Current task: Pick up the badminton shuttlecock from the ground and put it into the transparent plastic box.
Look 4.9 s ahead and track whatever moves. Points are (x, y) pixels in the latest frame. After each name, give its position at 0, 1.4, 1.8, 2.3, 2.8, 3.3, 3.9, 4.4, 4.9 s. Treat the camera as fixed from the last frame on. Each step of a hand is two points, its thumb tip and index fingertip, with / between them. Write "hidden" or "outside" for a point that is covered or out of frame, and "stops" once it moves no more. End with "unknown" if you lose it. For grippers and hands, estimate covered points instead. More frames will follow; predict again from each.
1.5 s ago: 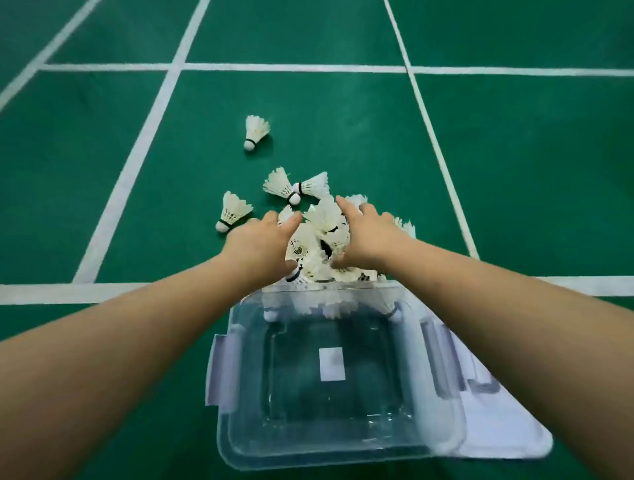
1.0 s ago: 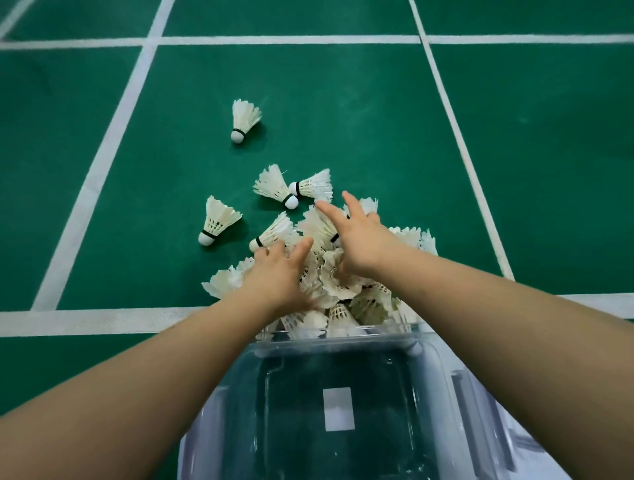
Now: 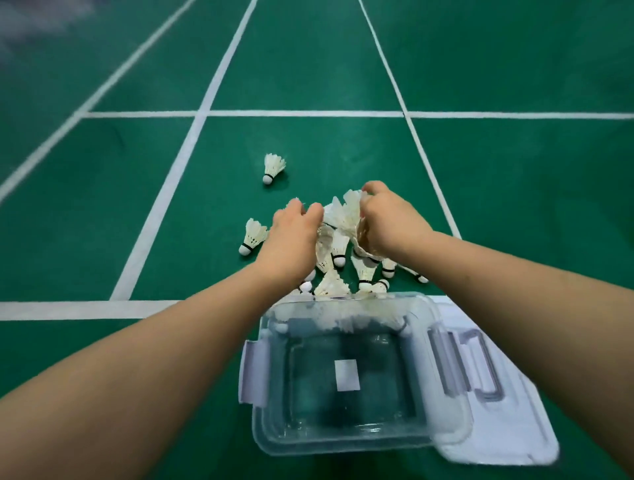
white feather shuttlecock: (355, 233) (312, 379) (312, 379) (312, 379) (312, 379) (312, 379) (312, 379) (304, 371) (301, 356)
white feather shuttlecock: (352, 213) (332, 343) (308, 334) (308, 339) (370, 349) (347, 348) (342, 373) (324, 358) (322, 348)
white feather shuttlecock: hidden (317, 294) (324, 267) (327, 272) (365, 302) (359, 287) (352, 288) (346, 281) (338, 283)
white feather shuttlecock: hidden (303, 277) (311, 255) (313, 260) (342, 283) (341, 271) (335, 274) (330, 266) (326, 271)
white feather shuttlecock: hidden (287, 314) (296, 291) (297, 294) (323, 320) (324, 303) (317, 308) (315, 300) (310, 304)
left hand: (295, 241)/(312, 224) (256, 323)/(272, 296) (263, 299)/(281, 279) (269, 304)/(285, 278) (295, 328)/(311, 296) (290, 316)/(310, 291) (288, 319)/(304, 293) (286, 312)/(301, 287) (279, 313)/(297, 286)
right hand: (365, 218)/(368, 218) (359, 339)/(342, 338) (320, 331)/(313, 322) (326, 346)/(308, 334) (391, 342)/(383, 330) (358, 345)/(356, 341) (339, 337)/(358, 338) (320, 355)/(330, 341) (310, 349)/(330, 327)

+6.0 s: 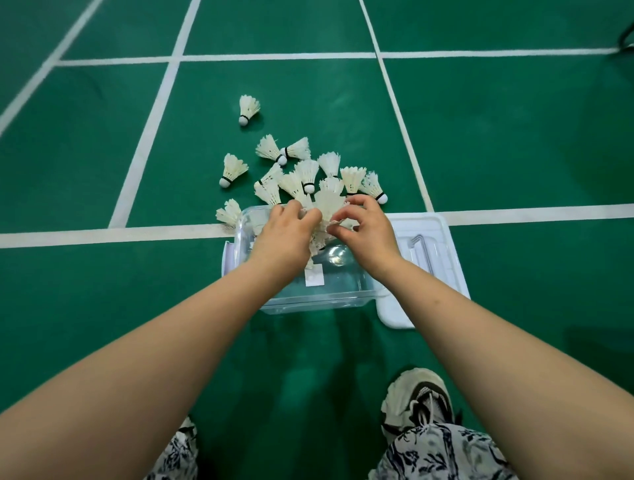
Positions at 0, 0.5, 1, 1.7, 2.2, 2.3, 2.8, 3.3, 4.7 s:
white feather shuttlecock: (337, 223) (326, 244) (333, 247) (308, 252) (312, 254) stops
white feather shuttlecock: (328, 208) (318, 205) (295, 200) (297, 197) (302, 196) (307, 194) (316, 202) (347, 218) (320, 248)
white feather shuttlecock: hidden (304, 232) (281, 227) (280, 222) (284, 218) (288, 217) (294, 223) (301, 229) (284, 222)
left hand: (298, 236)/(311, 218) (288, 235)/(297, 213) (266, 235)/(273, 213) (270, 228)/(277, 203) (271, 224)/(281, 199) (274, 227)/(286, 202) (284, 237)/(295, 210) (288, 241)/(304, 183) (281, 235)/(283, 189)
right hand: (327, 226)/(330, 222) (333, 244)/(337, 199) (341, 235)/(340, 236) (316, 258)/(318, 247) (312, 252)/(324, 232) (316, 246)/(325, 225) (307, 228)/(326, 176) (333, 224)/(341, 222) (312, 241)/(315, 208)

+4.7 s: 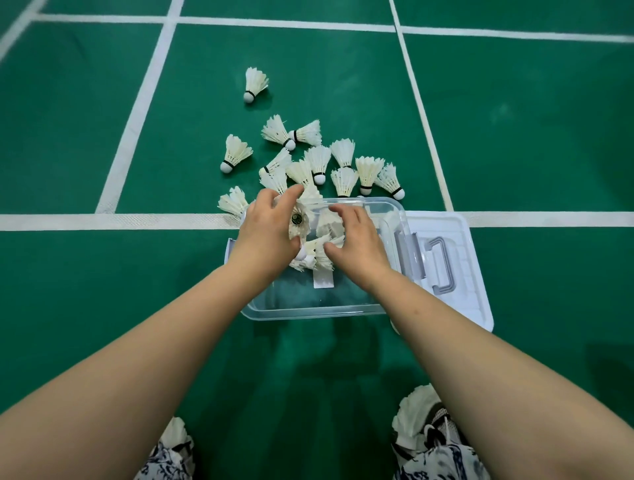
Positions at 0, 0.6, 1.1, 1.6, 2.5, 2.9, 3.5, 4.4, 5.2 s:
white feather shuttlecock: (302, 211) (348, 214) (358, 212) (360, 222) (368, 225) (361, 245) (357, 248) hidden hidden
white feather shuttlecock: (297, 223) (333, 200) (315, 219) (310, 235) (286, 223) (276, 227) (283, 229) (303, 236) (303, 237)
left hand: (294, 237)/(298, 183) (331, 221)/(338, 157) (308, 231)/(316, 171) (302, 248)/(312, 197) (281, 236)/(283, 192) (271, 238)/(273, 192) (278, 242)/(282, 190) (294, 252)/(302, 198) (304, 256)/(297, 210)
right hand: (327, 243)/(331, 205) (316, 242)/(353, 182) (338, 231)/(373, 181) (355, 227)/(359, 229) (375, 233)/(373, 232) (377, 258)/(368, 258) (358, 263)/(358, 255) (314, 253)/(318, 213) (305, 232)/(310, 218)

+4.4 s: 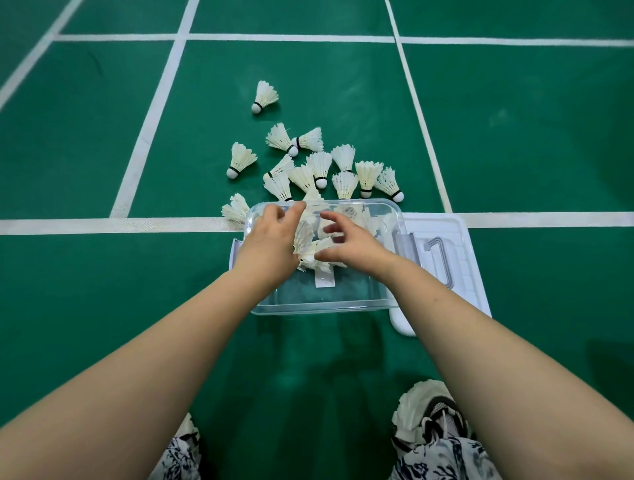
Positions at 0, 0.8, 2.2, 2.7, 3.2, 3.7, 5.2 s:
white feather shuttlecock: (303, 236) (303, 237) (290, 296) stops
white feather shuttlecock: (302, 178) (302, 178) (302, 178) (302, 178) (302, 178) hidden (308, 229)
white feather shuttlecock: (278, 187) (278, 187) (278, 187) (278, 187) (278, 187) (278, 187) (281, 223)
left hand: (295, 251)/(302, 200) (304, 255)/(297, 211) (282, 247)/(280, 227) (275, 207)/(274, 188) (277, 165)/(263, 136) (256, 180)/(238, 151) (299, 243)/(258, 150)
right hand: (313, 252)/(317, 215) (305, 232)/(310, 219) (297, 286)/(306, 290) (288, 185)/(289, 192) (279, 184)/(287, 145) (266, 189)/(274, 174) (279, 235)/(289, 221)

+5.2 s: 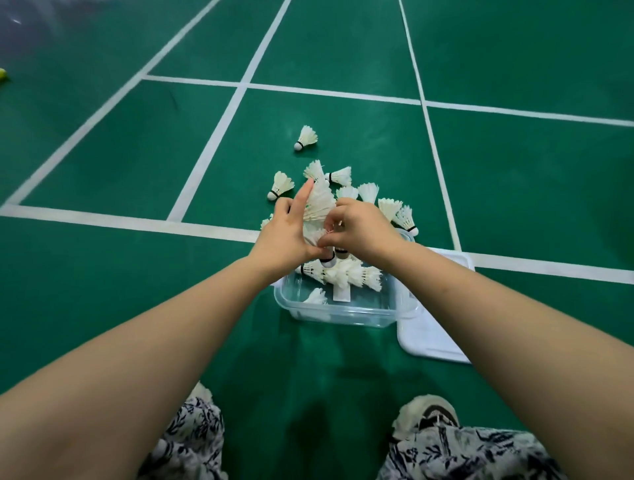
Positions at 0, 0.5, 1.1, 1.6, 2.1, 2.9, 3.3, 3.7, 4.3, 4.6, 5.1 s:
white feather shuttlecock: (340, 240) (342, 259) (343, 291) (329, 296) stops
white feather shuttlecock: (319, 200) (311, 216) (319, 229) (314, 230) (323, 233) (346, 238) (363, 285) (349, 299) (346, 300) stops
white feather shuttlecock: (317, 236) (306, 244) (309, 251) (306, 252) (315, 256) (335, 267) (328, 267) (323, 268) (331, 271) stops
left hand: (332, 250)/(311, 177) (311, 257)/(303, 197) (311, 265)/(308, 210) (307, 266)/(305, 211) (316, 268)/(315, 213) (334, 283)/(338, 221) (330, 286)/(330, 226) (331, 286)/(326, 229) (325, 281)/(336, 233) (320, 281)/(335, 234) (320, 282)/(339, 238)
right hand: (317, 241)/(326, 233) (345, 256)/(336, 235) (348, 283)/(340, 279) (338, 294)/(333, 294) (341, 297)/(337, 303) (345, 243)/(349, 252) (371, 278)/(375, 285) (356, 300)/(362, 307) (354, 295)/(356, 294) (366, 296)/(361, 301) (364, 305)/(361, 308)

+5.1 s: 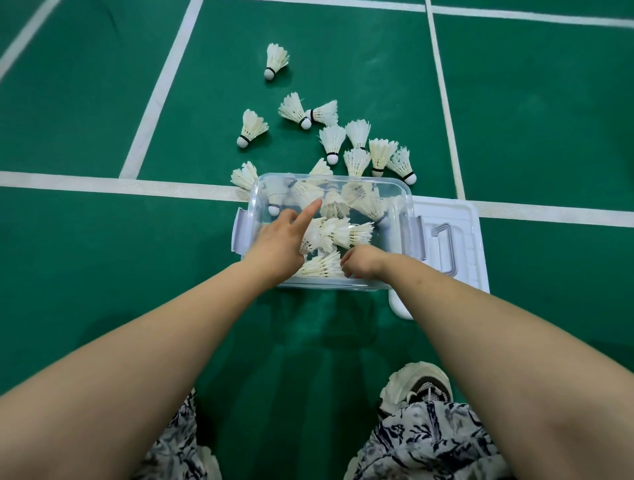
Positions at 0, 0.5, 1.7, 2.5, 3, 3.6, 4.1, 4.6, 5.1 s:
white feather shuttlecock: (311, 238) (321, 239) (351, 253) (349, 265) stops
left hand: (298, 249)/(317, 194) (310, 252)/(329, 194) (314, 237)/(304, 174) (325, 245)/(320, 199) (338, 212)/(329, 201) (325, 131)/(321, 122) (332, 142)/(324, 113) (336, 140)/(334, 114) (335, 142)/(351, 128)
right hand: (351, 270)/(348, 271) (324, 227)/(319, 215) (350, 242)/(368, 227) (357, 250)/(358, 256) (381, 197)/(376, 196) (347, 146)/(372, 103) (342, 159)/(360, 110) (341, 158)/(349, 124) (351, 154)/(362, 149)

